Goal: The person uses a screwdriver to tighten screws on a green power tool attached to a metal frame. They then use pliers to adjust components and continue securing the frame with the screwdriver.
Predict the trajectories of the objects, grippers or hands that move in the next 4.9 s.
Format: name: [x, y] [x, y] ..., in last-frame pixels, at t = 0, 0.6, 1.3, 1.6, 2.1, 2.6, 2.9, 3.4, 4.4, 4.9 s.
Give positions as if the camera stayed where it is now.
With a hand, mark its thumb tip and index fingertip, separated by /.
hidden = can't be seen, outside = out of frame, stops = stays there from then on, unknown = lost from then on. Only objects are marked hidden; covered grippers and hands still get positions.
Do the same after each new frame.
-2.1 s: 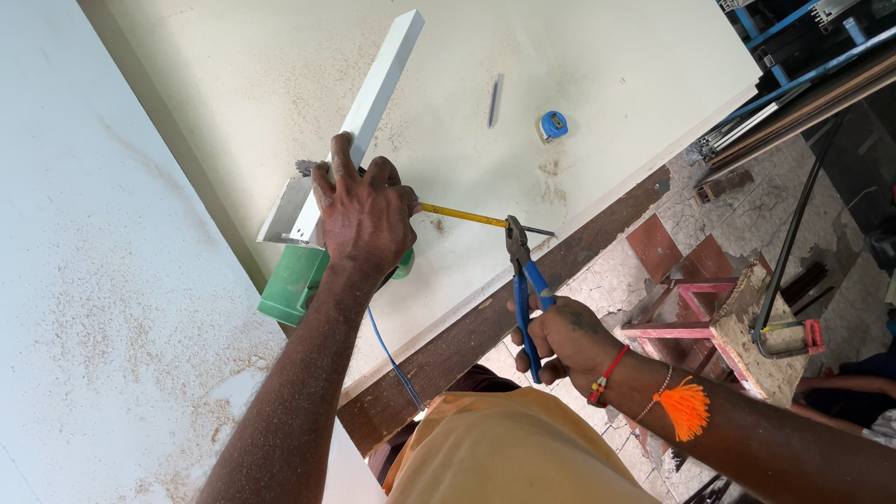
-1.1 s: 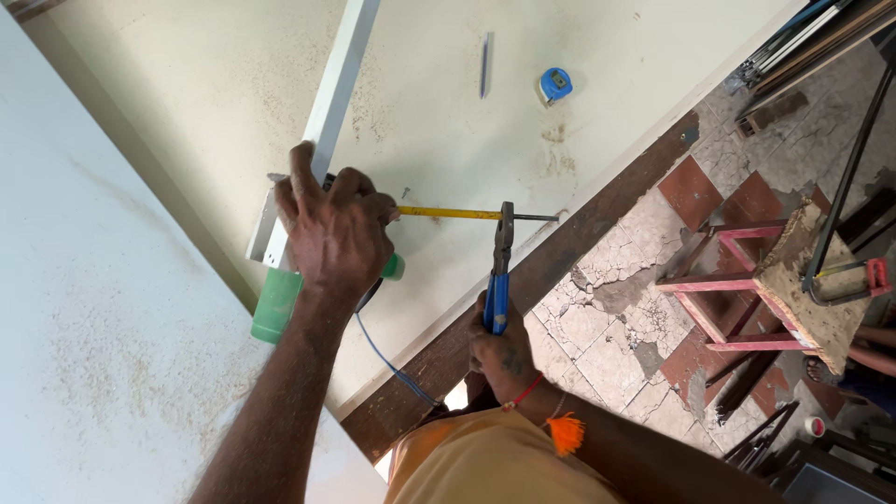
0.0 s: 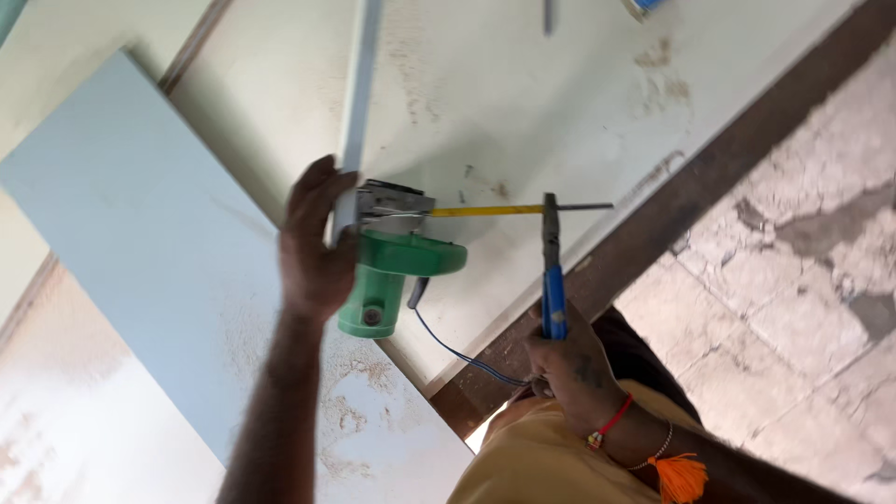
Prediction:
green power saw with attached metal bar: [384, 252] [401, 244] [399, 241] [402, 240] [414, 236] [405, 231] [406, 228] [403, 226] [421, 223] [433, 212]
yellow screwdriver: [490, 210] [497, 217] [503, 229] [501, 228] [503, 237] [504, 206] [508, 208] [519, 239] [550, 237] [525, 209]
blue-handled pliers: [553, 277] [551, 287] [553, 318] [549, 318] [541, 330] [548, 295] [561, 285] [580, 270] [633, 244] [586, 265]
left hand: [355, 223]/[368, 172] [366, 221]/[375, 203] [362, 218]/[380, 192] [361, 210]/[373, 169] [392, 218]/[418, 200] [417, 198]/[423, 200] [418, 198]/[425, 198] [422, 208]/[426, 204] [402, 227]/[427, 175] [383, 215]/[425, 178]
right hand: [532, 349]/[533, 311] [537, 367]/[525, 327] [525, 380]/[535, 366] [520, 384]/[534, 367] [501, 384]/[505, 364] [515, 369]/[529, 333] [534, 354]/[541, 312] [561, 281]/[568, 260] [614, 254]/[614, 229] [578, 325]/[576, 285]

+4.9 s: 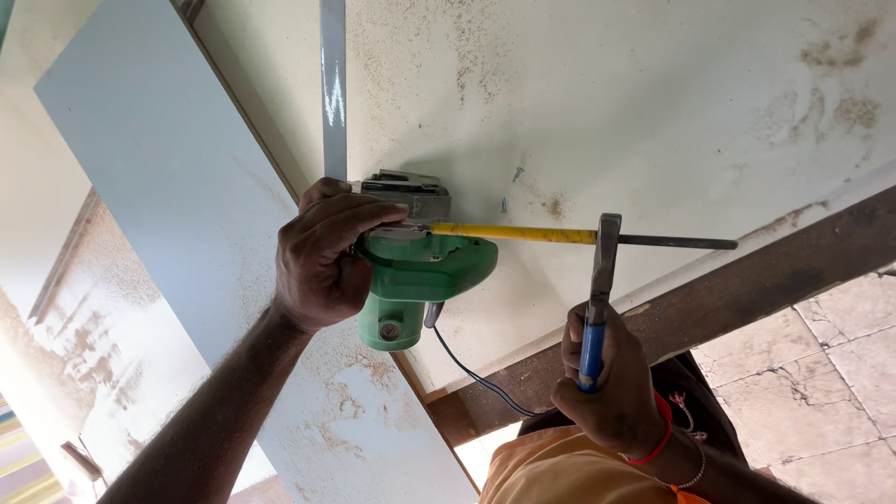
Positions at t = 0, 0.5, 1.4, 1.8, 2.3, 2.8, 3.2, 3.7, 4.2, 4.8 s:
green power saw with attached metal bar: [403, 252] [406, 251] [405, 250] [400, 244] [397, 264] [389, 266] [382, 273] [388, 291] [384, 329] [374, 321]
yellow screwdriver: [539, 234] [530, 241] [522, 226] [503, 231] [502, 195] [497, 210] [511, 225] [556, 123] [623, 17] [614, 29]
blue-handled pliers: [595, 319] [578, 326] [567, 332] [549, 329] [576, 276] [578, 296] [604, 305] [637, 337] [725, 195] [569, 368]
left hand: [348, 247]/[395, 214] [351, 242]/[400, 216] [347, 235]/[395, 212] [395, 216]/[392, 227] [376, 240]/[395, 222] [371, 252]/[394, 236] [372, 249]/[385, 235] [326, 180]/[242, 143] [240, 356]/[205, 314] [240, 362]/[212, 326]
right hand: [566, 387]/[574, 344] [550, 396]/[560, 356] [527, 416]/[546, 369] [523, 414]/[534, 365] [561, 362]/[562, 320] [564, 381]/[561, 332] [613, 375]/[587, 327] [653, 267]/[637, 225] [682, 143]/[705, 88] [671, 17]/[680, 6]

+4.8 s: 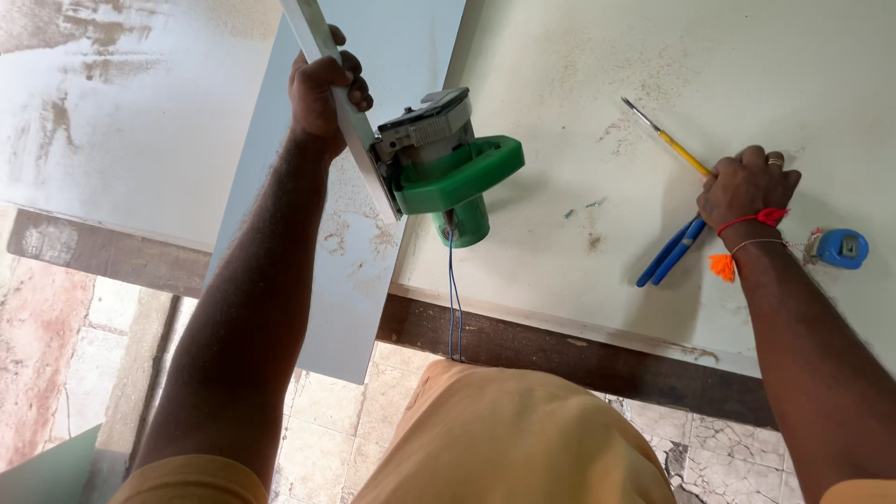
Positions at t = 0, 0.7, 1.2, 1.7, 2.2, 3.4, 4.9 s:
green power saw with attached metal bar: [437, 158] [430, 147] [453, 149] [445, 152] [419, 133] [406, 145] [405, 146]
yellow screwdriver: [689, 158] [585, 200] [609, 187] [609, 187] [585, 172] [433, 121] [424, 130]
left hand: [343, 82]/[343, 44] [360, 83]/[346, 54] [373, 107]/[359, 101] [362, 105]/[330, 79] [338, 98]/[328, 90] [356, 171]/[361, 140] [348, 166]/[358, 142]
right hand: [713, 183]/[720, 183] [615, 227]/[628, 195] [527, 313]/[525, 304] [532, 264]/[527, 257] [605, 182]/[607, 173] [482, 112]/[465, 111] [454, 116]/[461, 120]

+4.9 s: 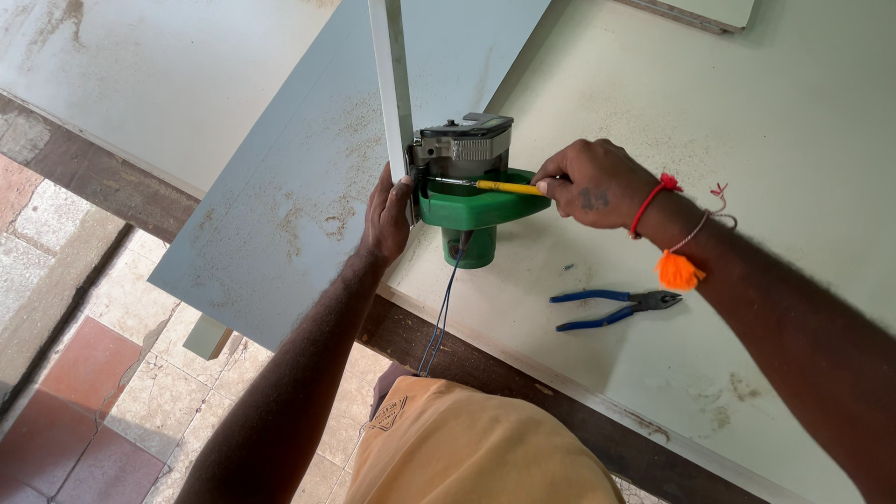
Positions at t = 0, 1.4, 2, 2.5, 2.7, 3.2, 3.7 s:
yellow screwdriver: [518, 188] [513, 198] [532, 211] [518, 196] [514, 198] [514, 194] [523, 197]
left hand: [402, 180]/[414, 159] [415, 178]/[422, 159] [417, 173]/[424, 153] [423, 173]/[432, 154] [419, 173]/[429, 154] [413, 177]/[423, 164] [404, 180]/[415, 151]
right hand: [541, 185]/[540, 189] [532, 196]/[544, 224] [540, 212]/[507, 195] [528, 197]/[544, 224] [533, 210]/[539, 214] [524, 204]/[517, 195] [558, 215]/[526, 192]

